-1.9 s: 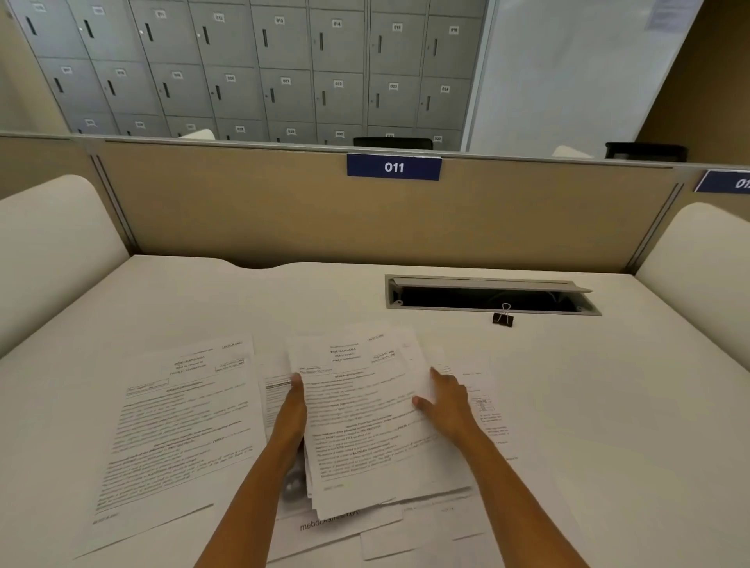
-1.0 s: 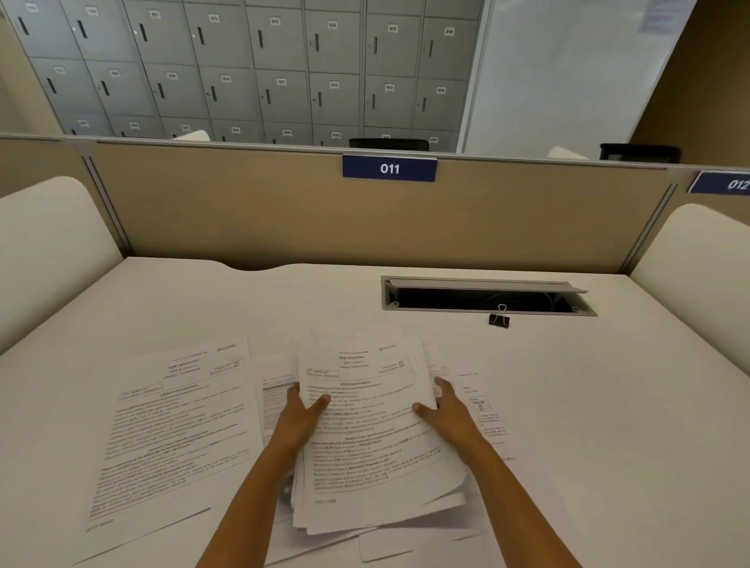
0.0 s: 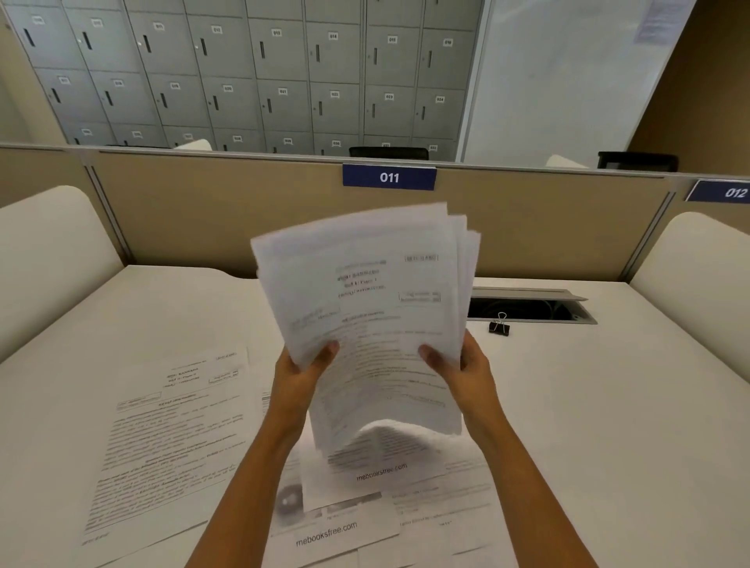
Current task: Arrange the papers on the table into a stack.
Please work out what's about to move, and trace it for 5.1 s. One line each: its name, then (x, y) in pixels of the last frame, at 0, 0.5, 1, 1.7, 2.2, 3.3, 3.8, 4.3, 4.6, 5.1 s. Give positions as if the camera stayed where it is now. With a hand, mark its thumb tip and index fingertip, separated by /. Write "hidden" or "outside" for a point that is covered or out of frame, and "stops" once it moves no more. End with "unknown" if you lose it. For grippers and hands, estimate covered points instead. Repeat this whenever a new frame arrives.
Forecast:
thick stack of printed papers: (375, 322) (366, 327) (368, 380) (388, 404) (396, 373) (409, 348) (365, 351) (378, 348) (395, 354) (391, 362)
left hand: (339, 347)/(333, 329) (331, 351)/(330, 342) (314, 379)/(298, 370) (295, 384)/(300, 391) (315, 376)/(305, 358) (316, 351)/(312, 344) (347, 364)/(343, 350) (347, 356)/(346, 338) (356, 360)/(358, 345) (355, 369)/(363, 350)
right hand: (421, 345)/(430, 326) (415, 389)/(413, 380) (408, 407)/(412, 384) (462, 404)/(474, 390) (463, 386)/(473, 370) (459, 381)/(462, 368) (425, 381)/(438, 363) (439, 371)/(441, 352) (448, 339)/(467, 307) (436, 291)/(449, 230)

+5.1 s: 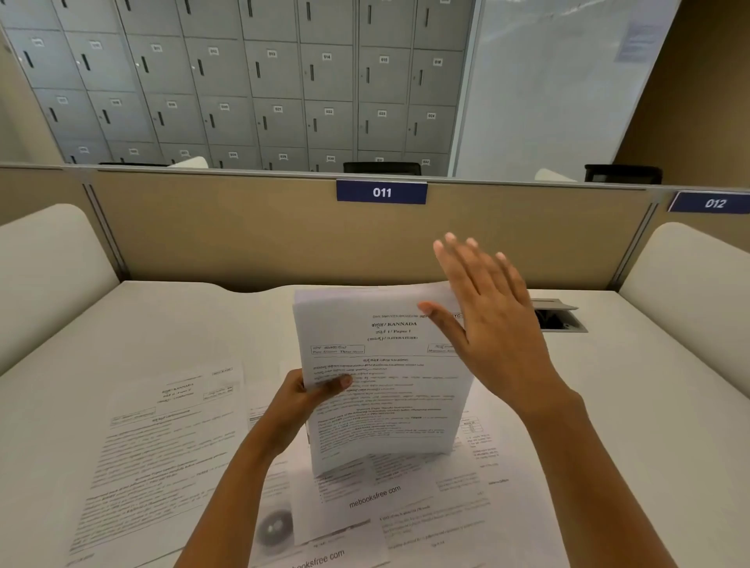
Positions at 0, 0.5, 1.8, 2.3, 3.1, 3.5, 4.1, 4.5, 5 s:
thick stack of printed papers: (384, 372) (391, 374) (361, 316) (391, 411) (409, 355) (404, 364) (375, 352) (385, 383) (415, 393)
left hand: (350, 380)/(357, 361) (354, 380)/(357, 360) (362, 355)/(353, 347) (304, 415)/(295, 392) (320, 371)/(311, 359) (314, 370)/(307, 360) (346, 375)/(343, 359) (337, 389)/(339, 377) (242, 433)/(212, 424)
right hand: (425, 302)/(437, 244) (474, 305)/(478, 299) (407, 379)/(413, 361) (443, 417)/(466, 396) (464, 383)/(476, 371) (459, 391)/(462, 383) (433, 387)/(442, 375) (433, 410)/(434, 396) (461, 426)/(461, 410)

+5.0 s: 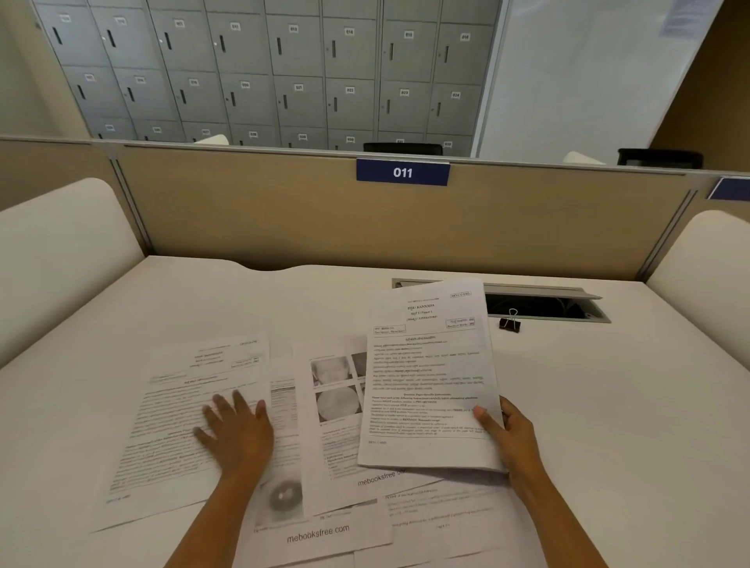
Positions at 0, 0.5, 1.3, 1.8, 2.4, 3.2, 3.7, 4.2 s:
thick stack of printed papers: (429, 375) (428, 381) (425, 406) (425, 410) (423, 405) stops
printed exam cover sheet: (197, 422) (242, 389) (321, 286) (420, 397) hidden hidden hidden hidden
left hand: (259, 404)/(232, 395) (234, 413)/(170, 392) (267, 319)/(270, 318) (368, 403)/(360, 391) (337, 411)/(306, 397) (328, 410)/(309, 400) (320, 408)/(241, 392) (289, 387)/(237, 405)

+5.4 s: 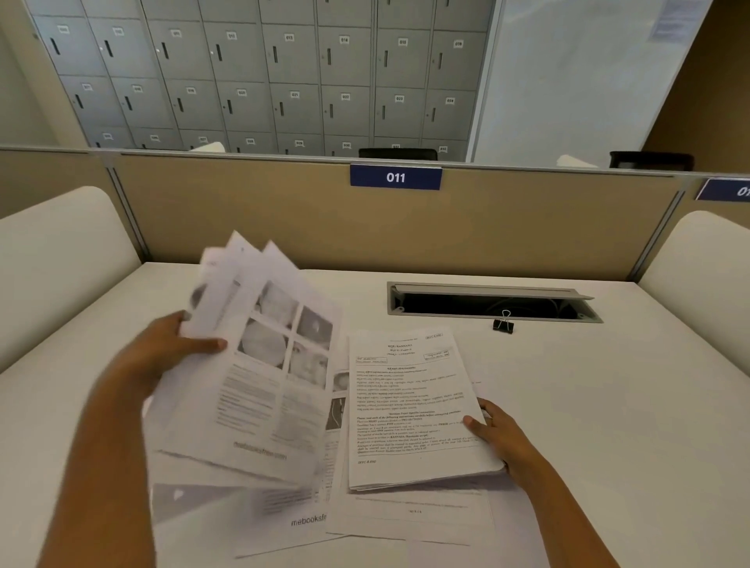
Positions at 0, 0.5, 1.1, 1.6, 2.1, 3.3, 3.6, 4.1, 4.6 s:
thick stack of printed papers: (416, 408) (441, 465) (411, 419) (405, 406) (426, 316) (386, 364) (400, 405) (407, 376) (413, 359)
bunch of sheets with eye photos: (252, 369) (387, 365) (411, 415) hidden hidden hidden hidden hidden hidden
left hand: (231, 341)/(216, 327) (355, 356)/(344, 349) (367, 381)/(350, 371) (363, 389)/(361, 398) (383, 339)/(365, 318) (316, 350)/(305, 344) (316, 407)/(311, 383) (327, 376)/(318, 361) (341, 383)/(342, 386)
right hand: (463, 418)/(463, 402) (486, 391)/(462, 403) (449, 408)/(465, 378) (444, 409)/(439, 404) (447, 357)/(458, 342) (440, 389)/(444, 367) (454, 417)/(477, 401) (473, 379)/(482, 368) (465, 385)/(474, 372)

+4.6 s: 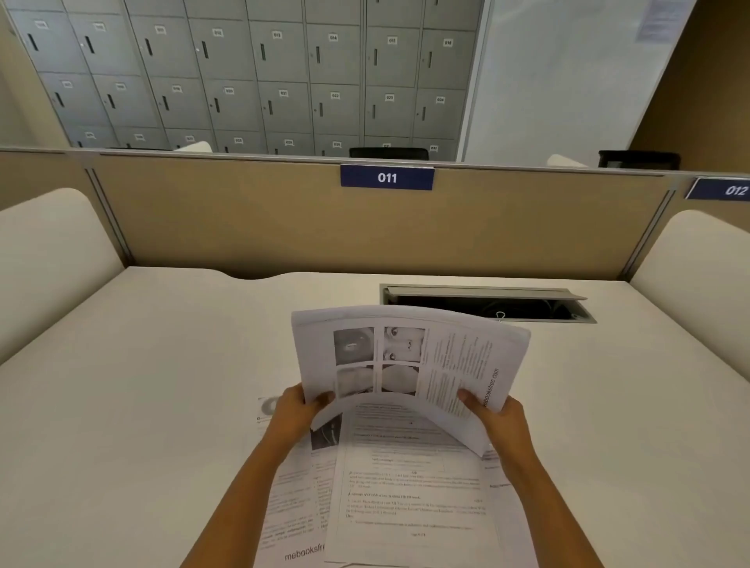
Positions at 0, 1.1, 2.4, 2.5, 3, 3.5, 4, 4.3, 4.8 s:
thick stack of printed papers: (408, 365) (307, 356) (247, 370) (241, 369) (198, 355) (192, 368) (215, 373) (222, 375) (231, 377)
bunch of text-only sheets: (412, 474) (411, 472) (453, 481) (456, 480) (409, 415) (306, 473) (303, 467) (304, 470) (316, 465)
sheet with medical images and text: (302, 480) (302, 480) (302, 480) (302, 480) (302, 480) hidden hidden hidden outside
left hand: (334, 391)/(334, 395) (299, 384)/(303, 380) (264, 421)/(274, 402) (260, 419)/(271, 398) (218, 379)/(242, 349) (197, 399)/(236, 370) (230, 405)/(236, 405) (239, 404)/(247, 409) (248, 418)/(259, 409)
right hand: (461, 392)/(470, 378) (419, 458)/(475, 420) (474, 470)/(518, 442) (480, 469)/(510, 445) (443, 374)/(452, 355) (339, 438)/(372, 417) (334, 446)/(362, 422) (335, 442)/(358, 416) (344, 450)/(370, 421)

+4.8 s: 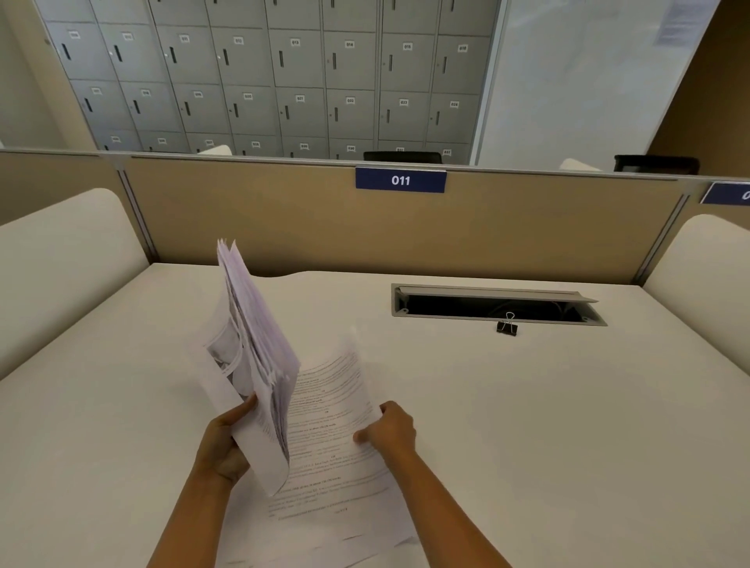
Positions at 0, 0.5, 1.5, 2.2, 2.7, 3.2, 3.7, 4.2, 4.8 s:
thick stack of printed papers: (252, 363) (309, 382) (356, 413) (378, 405) (389, 338) (360, 314) (382, 394) (389, 399) (399, 363)
bunch of text-only sheets: (330, 445) (487, 245) (358, 413) hidden hidden hidden hidden hidden hidden
sheet with medical images and text: (311, 545) (490, 369) hidden hidden hidden hidden hidden hidden hidden
left hand: (268, 401)/(277, 394) (290, 412)/(296, 410) (322, 409)/(324, 400) (343, 393)/(329, 374) (356, 363)/(353, 344) (349, 353)/(343, 338) (304, 393)/(278, 376) (291, 384)/(299, 401) (318, 368)/(309, 355)
right hand: (355, 439)/(380, 413) (526, 243)/(549, 233) (399, 395)/(427, 372) (406, 406)/(415, 381) (408, 373)/(417, 356) (435, 372)/(436, 362) (423, 412)/(435, 400) (453, 399)/(471, 392) (460, 374)/(471, 362)

